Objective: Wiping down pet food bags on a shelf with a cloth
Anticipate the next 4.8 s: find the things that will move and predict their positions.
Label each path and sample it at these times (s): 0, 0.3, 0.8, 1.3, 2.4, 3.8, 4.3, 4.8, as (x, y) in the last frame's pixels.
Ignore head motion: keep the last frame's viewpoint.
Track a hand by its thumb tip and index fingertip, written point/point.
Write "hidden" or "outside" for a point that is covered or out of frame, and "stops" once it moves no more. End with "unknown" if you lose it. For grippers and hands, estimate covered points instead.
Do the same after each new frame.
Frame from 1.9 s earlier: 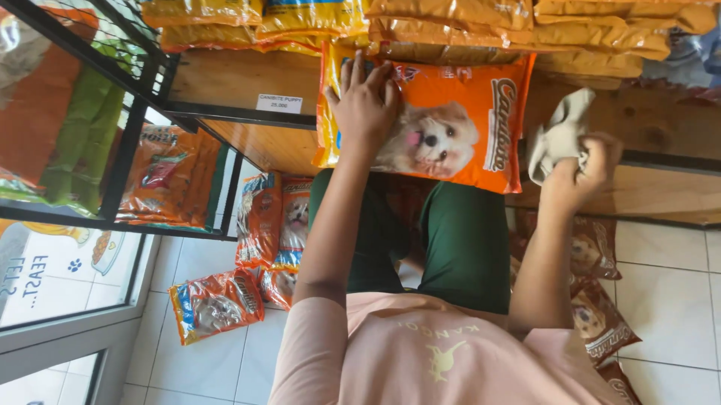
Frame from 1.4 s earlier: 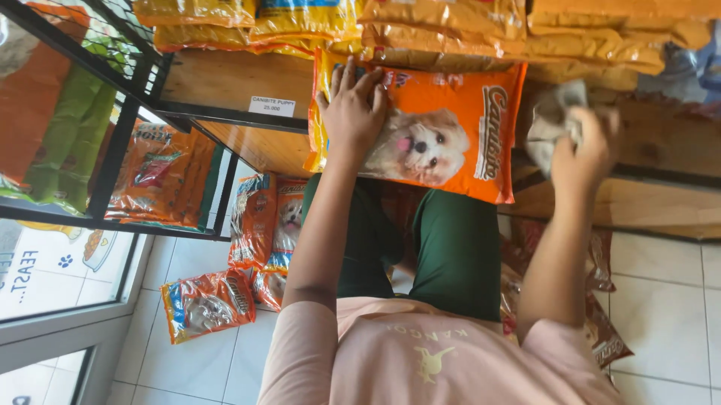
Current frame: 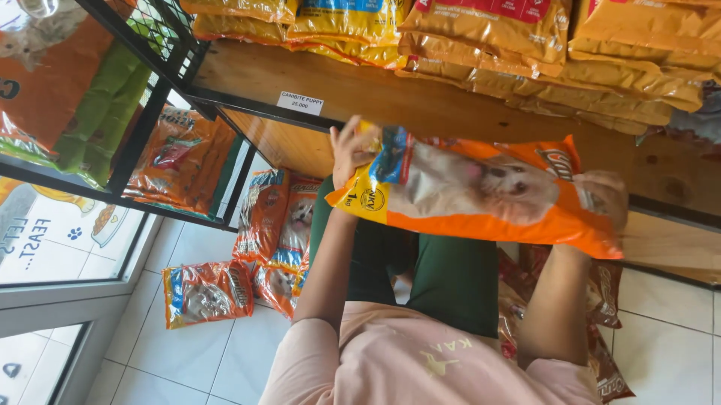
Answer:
beige cloth: hidden (582, 223) (562, 183) (585, 109) (557, 120) (466, 120) (469, 105) (458, 118)
orange Canibite puppy food bag: (479, 189) (509, 158) (468, 127) (458, 133) stops
left hand: (388, 160)/(374, 160) (388, 144)/(370, 118) (405, 101)/(368, 72) (458, 118)/(446, 78) (456, 119)/(443, 81) (470, 145)/(456, 103) (449, 122)/(448, 100) (437, 138)/(434, 104)
right hand: (595, 233)/(575, 187) (619, 164)/(652, 138) (560, 105)/(561, 120) (570, 99)/(639, 77) (549, 133)/(549, 118) (501, 101)/(476, 86) (507, 117)/(521, 76) (513, 110)/(516, 86)

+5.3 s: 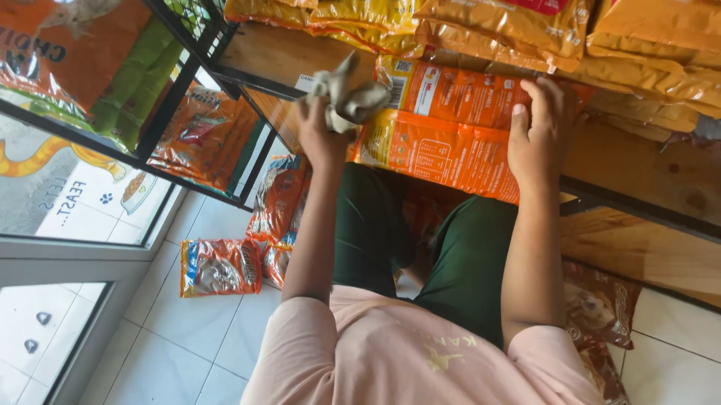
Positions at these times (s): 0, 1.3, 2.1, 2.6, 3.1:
beige cloth: (347, 97) (305, 75) stops
orange Canibite puppy food bag: (464, 126) (461, 143) (485, 272) (478, 263) (440, 256)
left hand: (351, 115)/(329, 95) (399, 158)/(393, 155) (413, 316)/(430, 292) (407, 273)/(431, 247) (393, 276)/(399, 252)
right hand: (519, 107)/(523, 83) (532, 207)/(545, 199) (546, 257)/(491, 221) (535, 276)/(478, 234) (522, 294)/(462, 242)

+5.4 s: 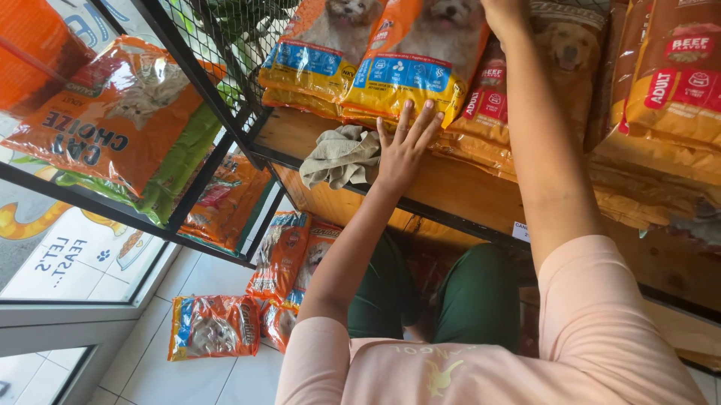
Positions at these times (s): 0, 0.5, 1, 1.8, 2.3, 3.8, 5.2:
orange Canibite puppy food bag: (419, 54) (401, 63) (405, 67) (411, 113) stops
orange Canibite puppy food bag: (278, 254) (278, 254) (278, 254) (278, 254) (278, 254) (256, 288) (500, 233)
left hand: (429, 133)/(445, 113) (429, 139)/(428, 126) (428, 140)/(431, 119) (357, 236)/(362, 224) (295, 291)/(271, 307) (253, 305)/(249, 301) (474, 293)/(483, 228)

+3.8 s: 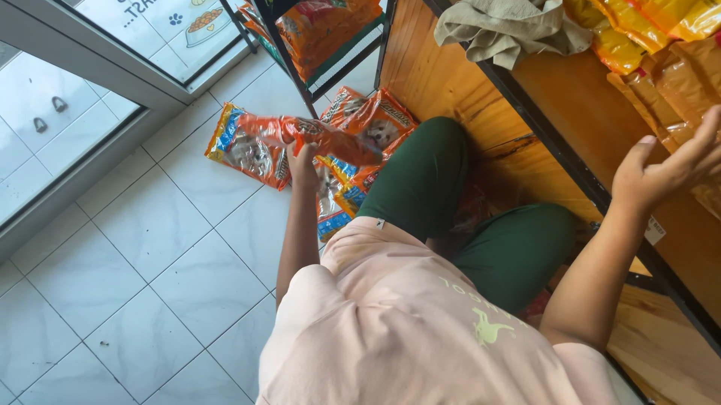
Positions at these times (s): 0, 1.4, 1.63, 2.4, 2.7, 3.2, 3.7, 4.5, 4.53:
beige cloth: (509, 27) (509, 27) (509, 27) (509, 27) (509, 27) (512, 28) (670, 178) (619, 118) (615, 115)
orange Canibite puppy food bag: (321, 139) (624, 203) (658, 202) (667, 196) stops
left hand: (321, 152)/(317, 146) (564, 246)/(635, 184) (605, 207)/(651, 185) (567, 219)/(652, 199) (607, 224)/(659, 220) (533, 56)/(562, 0) (654, 190)/(684, 167) (628, 179)/(658, 160) (623, 162)/(649, 145)
right hand: (649, 145)/(709, 112) (682, 273)/(672, 253) (716, 285)/outside (624, 270)/(685, 241) (644, 256)/(693, 232) (665, 212)/(707, 187) (651, 215)/(699, 192) stops

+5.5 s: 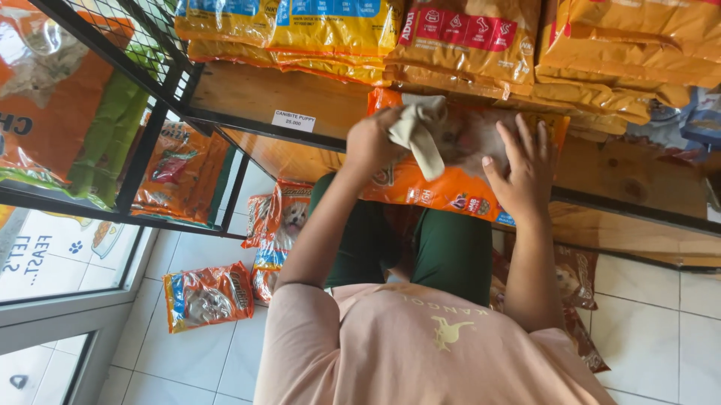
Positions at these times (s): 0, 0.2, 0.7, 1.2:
beige cloth: (418, 129) (389, 100) (398, 118) (388, 128)
left hand: (405, 149)/(405, 109) (377, 120)/(365, 87) (387, 137)/(375, 105) (377, 148)/(361, 122)

